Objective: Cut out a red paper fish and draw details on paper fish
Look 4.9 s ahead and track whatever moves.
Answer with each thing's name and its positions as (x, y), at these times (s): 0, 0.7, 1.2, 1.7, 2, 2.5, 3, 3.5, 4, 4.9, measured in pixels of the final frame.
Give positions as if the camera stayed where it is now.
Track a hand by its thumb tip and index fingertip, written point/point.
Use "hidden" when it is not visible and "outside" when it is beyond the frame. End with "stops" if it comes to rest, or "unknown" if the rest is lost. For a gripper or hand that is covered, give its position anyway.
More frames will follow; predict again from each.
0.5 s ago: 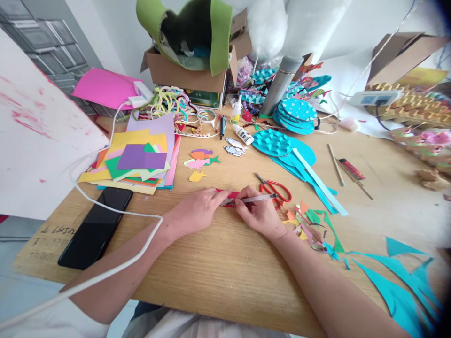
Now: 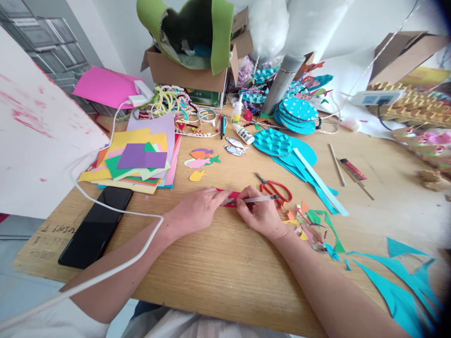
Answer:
clear pen with black end: (254, 199) (252, 201) (255, 203) (242, 208) (241, 209) (239, 210) (240, 209) (244, 203) (245, 204) (248, 201)
right hand: (239, 201)/(239, 205) (237, 202)/(238, 207) (234, 203)/(234, 205) (227, 206)/(223, 205) (226, 207)/(222, 206) (225, 208)/(221, 207) (227, 207)/(225, 208) (229, 204)/(228, 206) (230, 205)/(229, 206) (232, 204)/(232, 207)

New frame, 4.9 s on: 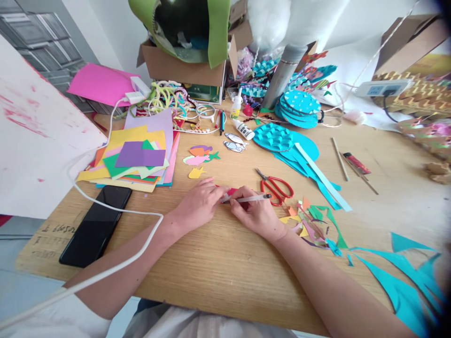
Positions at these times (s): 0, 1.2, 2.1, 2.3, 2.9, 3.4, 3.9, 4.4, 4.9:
clear pen with black end: (248, 198) (250, 194) (250, 194) (251, 194) (251, 190) (252, 191) (252, 190) (265, 184) (237, 169)
left hand: (219, 197)/(231, 192) (220, 197)/(231, 193) (219, 197)/(231, 193) (220, 198)/(230, 193) (220, 197)/(229, 196) (221, 197)/(229, 197) (220, 198)/(228, 200) (217, 208)/(224, 204) (219, 222)/(225, 206)
right hand: (232, 201)/(231, 204) (234, 199)/(233, 202) (235, 199)/(235, 203) (236, 198)/(236, 202) (238, 197)/(238, 202) (239, 195)/(239, 199) (239, 195)/(242, 199) (246, 181)/(242, 180) (219, 177)/(222, 178)

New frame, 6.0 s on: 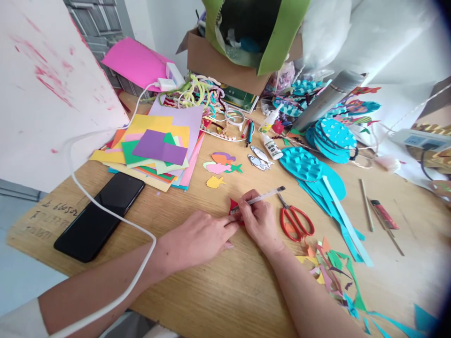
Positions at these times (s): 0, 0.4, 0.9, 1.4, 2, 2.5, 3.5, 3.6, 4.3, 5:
clear pen with black end: (258, 199) (256, 201) (254, 202) (254, 201) (252, 203) (281, 213) (282, 275) (282, 274) (382, 322) (309, 268)
red paper rectangle: (235, 210) (234, 208) (234, 208) (234, 208) (233, 208) (242, 213) (244, 216) (244, 217) (251, 224) (250, 222)
white paper fish template: (235, 215) (235, 216) hidden hidden hidden (240, 215) (240, 220) (240, 221) (257, 196) (264, 166)
left hand: (231, 245)/(239, 227) (230, 245)/(239, 227) (229, 244)/(238, 227) (230, 244)/(239, 226) (229, 244)/(238, 227) (229, 245)/(242, 224) (232, 240)/(234, 227) (235, 236)/(236, 225) (218, 189)/(222, 184) (221, 201)/(228, 191)
right hand: (240, 201)/(241, 208) (240, 202)/(240, 209) (240, 203)/(240, 211) (241, 204)/(240, 210) (239, 204)/(238, 213) (252, 202)/(250, 209) (253, 227)/(248, 218) (253, 228)/(248, 218) (268, 205)/(269, 199) (267, 229)/(265, 215)

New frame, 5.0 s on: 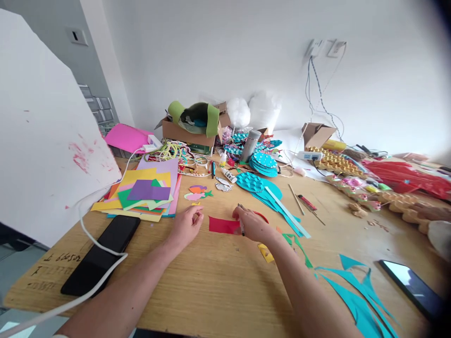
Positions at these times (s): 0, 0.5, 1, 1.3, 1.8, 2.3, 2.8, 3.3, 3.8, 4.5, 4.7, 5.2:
clear pen with black end: (241, 222) (244, 224) (237, 226) (236, 232) stops
red paper rectangle: (224, 226) (221, 227) (204, 207) (206, 209) (209, 211) (214, 215) (217, 223) (217, 222) (220, 215) (218, 216) (218, 221) (211, 215)
red-handled scissors: (259, 217) (259, 217) (259, 217) (251, 219) (247, 208) (244, 210) (244, 221) (243, 221) (246, 218) (243, 219) (244, 218) (234, 225)
left hand: (202, 217)/(205, 209) (212, 222)/(205, 204) (198, 207)/(193, 197) (200, 209)/(195, 198) (201, 212)/(199, 200) (205, 216)/(203, 203) (209, 222)/(210, 210) (208, 222)/(208, 211) (204, 208)/(209, 216) (211, 221)/(209, 219) (216, 231)/(214, 229) (212, 225)/(212, 222)
right hand: (239, 231)/(234, 221) (235, 232)/(231, 224) (243, 221)/(230, 212) (260, 220)/(257, 221) (253, 210)/(249, 210) (241, 211)/(236, 204) (230, 214)/(237, 206) (229, 216)/(234, 207) (232, 213)/(241, 203) (230, 212)/(239, 204) (233, 211)/(241, 203) (232, 221)/(231, 215)

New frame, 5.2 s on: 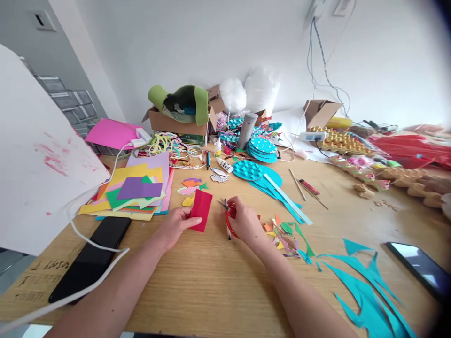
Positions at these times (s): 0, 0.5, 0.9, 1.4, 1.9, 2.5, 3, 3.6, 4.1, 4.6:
red paper rectangle: (201, 210) (191, 203) (184, 201) (198, 190) (214, 173) (217, 179) (214, 181) stops
red-handled scissors: (229, 217) (228, 214) (230, 221) (234, 212) (239, 210) (237, 212) stops
left hand: (203, 220)/(204, 217) (199, 211)/(198, 209) (195, 207)/(193, 205) (211, 193)/(206, 191) (228, 179)/(221, 177) (230, 184)/(224, 185) (230, 187)/(223, 186) stops
right hand: (226, 213)/(226, 207) (220, 209)/(227, 200) (211, 214)/(224, 219) (221, 205)/(226, 207) (229, 197)/(230, 208) (224, 201)/(230, 209) stops

